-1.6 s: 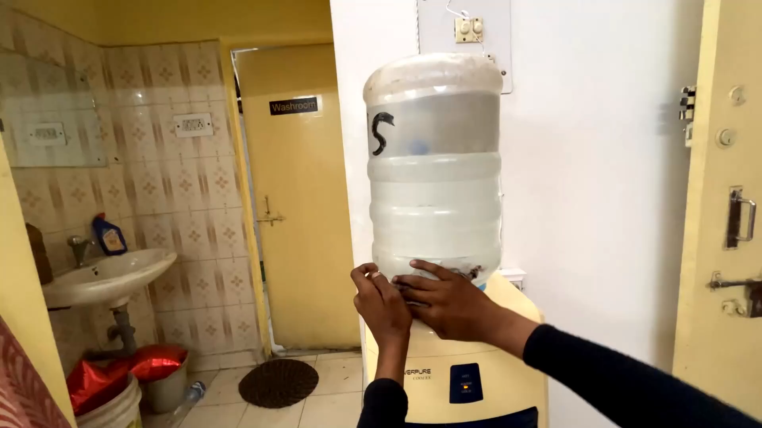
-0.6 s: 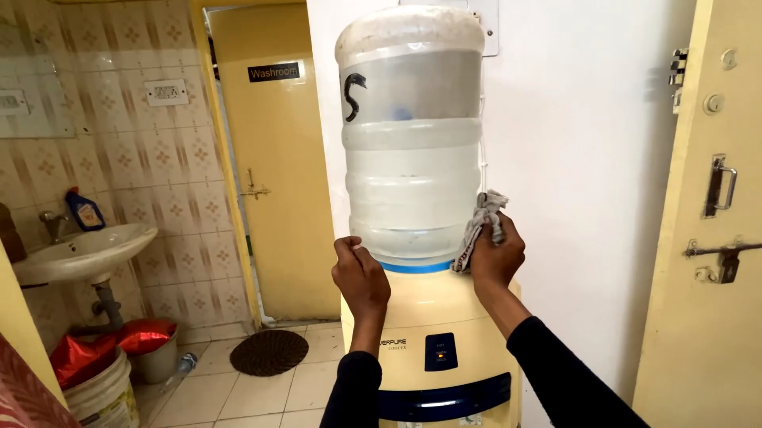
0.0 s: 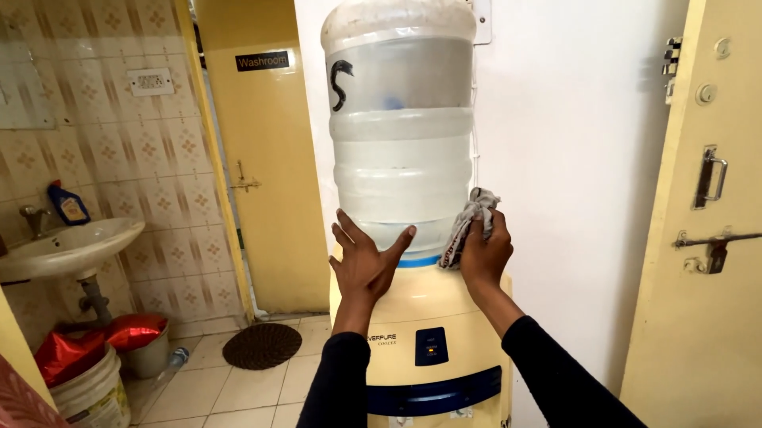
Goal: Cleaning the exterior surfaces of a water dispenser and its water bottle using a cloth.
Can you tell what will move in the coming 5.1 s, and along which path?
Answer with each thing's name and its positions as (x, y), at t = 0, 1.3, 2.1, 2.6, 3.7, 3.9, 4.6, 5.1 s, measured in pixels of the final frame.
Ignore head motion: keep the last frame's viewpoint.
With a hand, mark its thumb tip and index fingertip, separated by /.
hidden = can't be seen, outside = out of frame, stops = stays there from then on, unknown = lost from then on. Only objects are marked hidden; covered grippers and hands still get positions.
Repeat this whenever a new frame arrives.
grey-white cleaning cloth: (469, 222) (465, 222) (471, 229) (463, 229) (451, 231) (453, 227) (454, 240) (463, 226)
large translucent water bottle: (402, 131) (398, 133) (400, 133) (394, 133) (390, 131) (384, 130) (388, 144) (395, 141)
left hand: (415, 232)/(334, 213) (409, 237)/(335, 231) (413, 240)/(341, 232) (337, 207)/(346, 235) (339, 211)/(327, 217) (334, 218)/(326, 225) (322, 218)/(337, 212) (351, 224)/(332, 220)
right hand: (480, 216)/(479, 209) (468, 186)/(444, 187) (470, 197)/(447, 203) (465, 204)/(450, 207) (454, 201)/(464, 202) (470, 187)/(467, 202) (461, 210)/(465, 212) (465, 204)/(476, 198)

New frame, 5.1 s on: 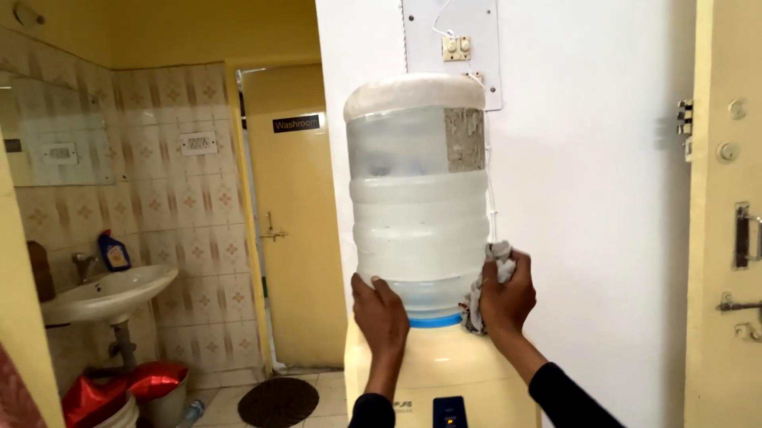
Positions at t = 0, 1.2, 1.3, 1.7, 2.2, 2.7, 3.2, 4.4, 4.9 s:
grey-white cleaning cloth: (488, 283) (436, 223) (441, 240) (458, 284) (399, 178) (387, 167) (457, 295) (342, 142) (415, 219)
left hand: (375, 278)/(356, 273) (372, 279)/(363, 271) (373, 278)/(368, 269) (368, 275)/(363, 266) (365, 280)/(360, 272) (364, 280)/(361, 271) (365, 280)/(364, 271) (342, 128)/(342, 135) (437, 236)/(399, 208)
right hand: (490, 260)/(501, 255) (418, 268)/(389, 241) (428, 290)/(394, 267) (453, 341)/(416, 333) (442, 221)/(378, 187) (405, 188)/(375, 169) (431, 336)/(398, 324) (496, 261)/(495, 264) (488, 255)/(490, 258)

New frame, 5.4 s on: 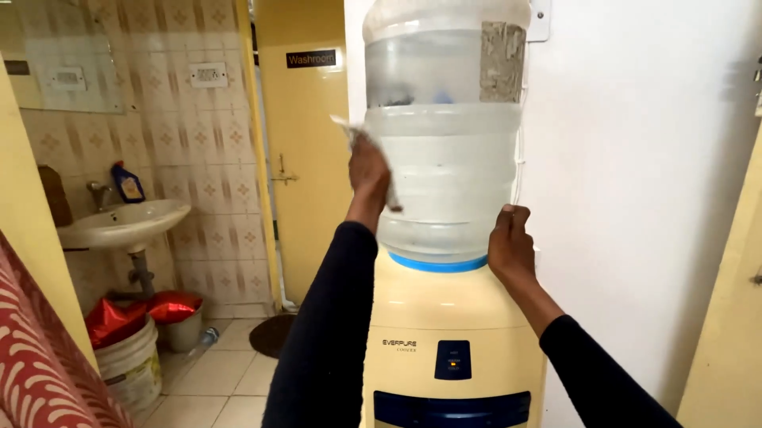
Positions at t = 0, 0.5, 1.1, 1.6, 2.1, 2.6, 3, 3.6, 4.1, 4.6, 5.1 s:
grey-white cleaning cloth: (362, 149) (396, 178) (353, 119) (418, 189) (462, 67) (450, 226) (486, 44) (457, 242) (459, 250) (470, 263) (478, 241)
left hand: (362, 132)/(363, 138) (424, 197)/(380, 184) (365, 114)/(372, 116) (465, 197)/(431, 180) (514, 61)/(508, 21) (457, 260)/(483, 245) (477, 83)/(488, 45) (465, 277)/(472, 263) (482, 303)/(475, 273) (487, 324)/(481, 270) (480, 319)/(478, 243)
right hand: (507, 206)/(504, 215) (506, 206)/(511, 206) (506, 206)/(507, 209) (508, 209)/(510, 212) (511, 211)/(513, 212) (499, 233)/(508, 215) (512, 216)/(510, 220) (509, 237)/(509, 220) (507, 229)/(514, 220) (466, 282)/(486, 243) (490, 233)/(498, 211)

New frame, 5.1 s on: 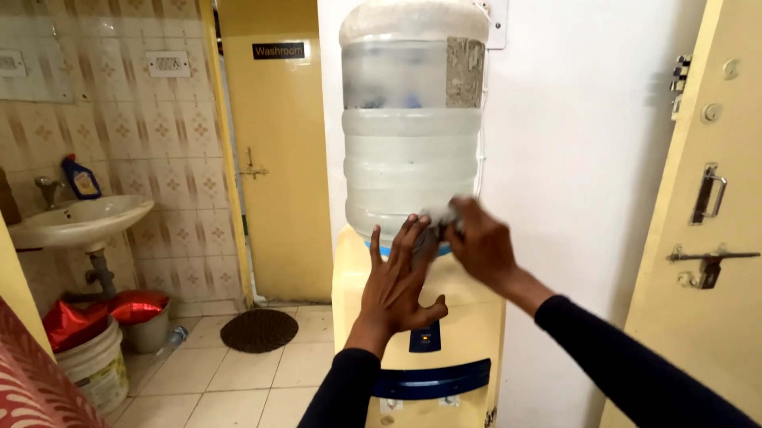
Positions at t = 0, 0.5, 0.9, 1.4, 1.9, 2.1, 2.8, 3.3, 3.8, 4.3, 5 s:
grey-white cleaning cloth: (438, 231) (431, 113) (413, 183) (420, 209) (423, 95) (354, 114) (440, 150) (464, 154) (479, 155) (470, 164) (416, 208)
large translucent water bottle: (413, 127) (407, 131) (409, 129) (407, 133) (412, 133) (410, 130) (405, 124) (407, 125) (404, 137) (403, 134) (395, 134)
left hand: (441, 301)/(438, 232) (430, 244)/(355, 210) (436, 254)/(355, 212) (424, 231)/(342, 202) (431, 238)/(349, 209) (427, 237)/(346, 210) (434, 229)/(340, 212) (423, 226)/(347, 204) (382, 241)/(364, 208) (374, 236)/(327, 210) (420, 250)/(335, 203)
right hand: (449, 223)/(456, 202) (410, 149)/(433, 107) (427, 209)/(433, 189) (417, 214)/(429, 206) (431, 106)/(430, 64) (364, 146)/(342, 139) (442, 161)/(442, 148) (467, 153)/(470, 146) (484, 148)/(473, 147) (465, 150)/(468, 147) (419, 229)/(409, 219)

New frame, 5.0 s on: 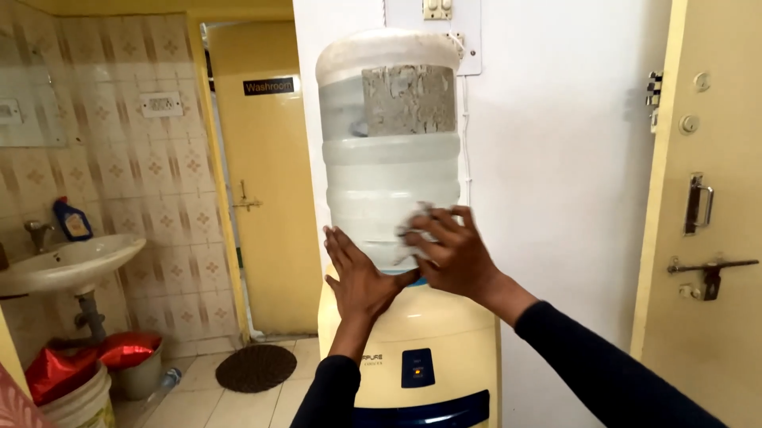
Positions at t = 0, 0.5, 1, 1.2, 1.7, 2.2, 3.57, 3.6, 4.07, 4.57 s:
grey-white cleaning cloth: (417, 229) (469, 220) (474, 228) (473, 228) (372, 139) (345, 170) (390, 188) (390, 216) (438, 80) (468, 172)
large translucent water bottle: (392, 157) (393, 159) (403, 162) (398, 165) (390, 166) (394, 161) (406, 149) (408, 149) (402, 147) (411, 148)
left hand: (423, 272)/(334, 227) (429, 264)/(340, 229) (402, 272)/(363, 220) (399, 268)/(338, 215) (390, 269)/(345, 229) (392, 269)/(343, 227) (403, 42)/(377, 4) (404, 41)/(378, 4) (410, 39)/(373, 3) (404, 130)/(377, 10)
right hand: (421, 251)/(411, 241) (463, 212)/(461, 213) (473, 222)/(470, 222) (471, 220)/(467, 217) (381, 172)/(364, 152) (355, 204)/(340, 194) (404, 223)/(399, 206) (408, 245)/(406, 232) (442, 123)/(446, 107) (455, 172)/(467, 164)

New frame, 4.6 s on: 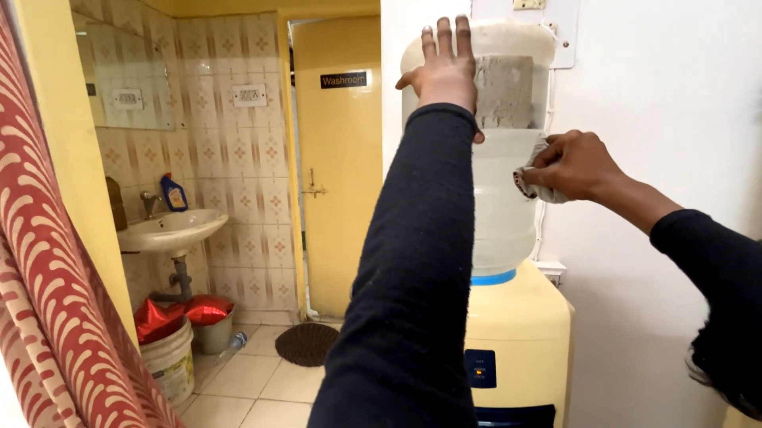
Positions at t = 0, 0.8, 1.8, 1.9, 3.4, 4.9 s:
grey-white cleaning cloth: (538, 176) (496, 76) (447, 185) (451, 121) (482, 195) (531, 242)
large translucent water bottle: (481, 150) (469, 158) (465, 149) (462, 150) (459, 167) (459, 162)
left hand: (476, 133)/(459, 14) (477, 176)/(455, 135) (473, 239)/(397, 205) (471, 240)/(396, 207) (433, 248)/(394, 219) (463, 248)/(388, 228)
right hand: (524, 176)/(538, 168) (489, 100)/(491, 63) (455, 184)/(453, 176) (453, 142)/(451, 128) (464, 200)/(476, 185) (527, 235)/(533, 240)

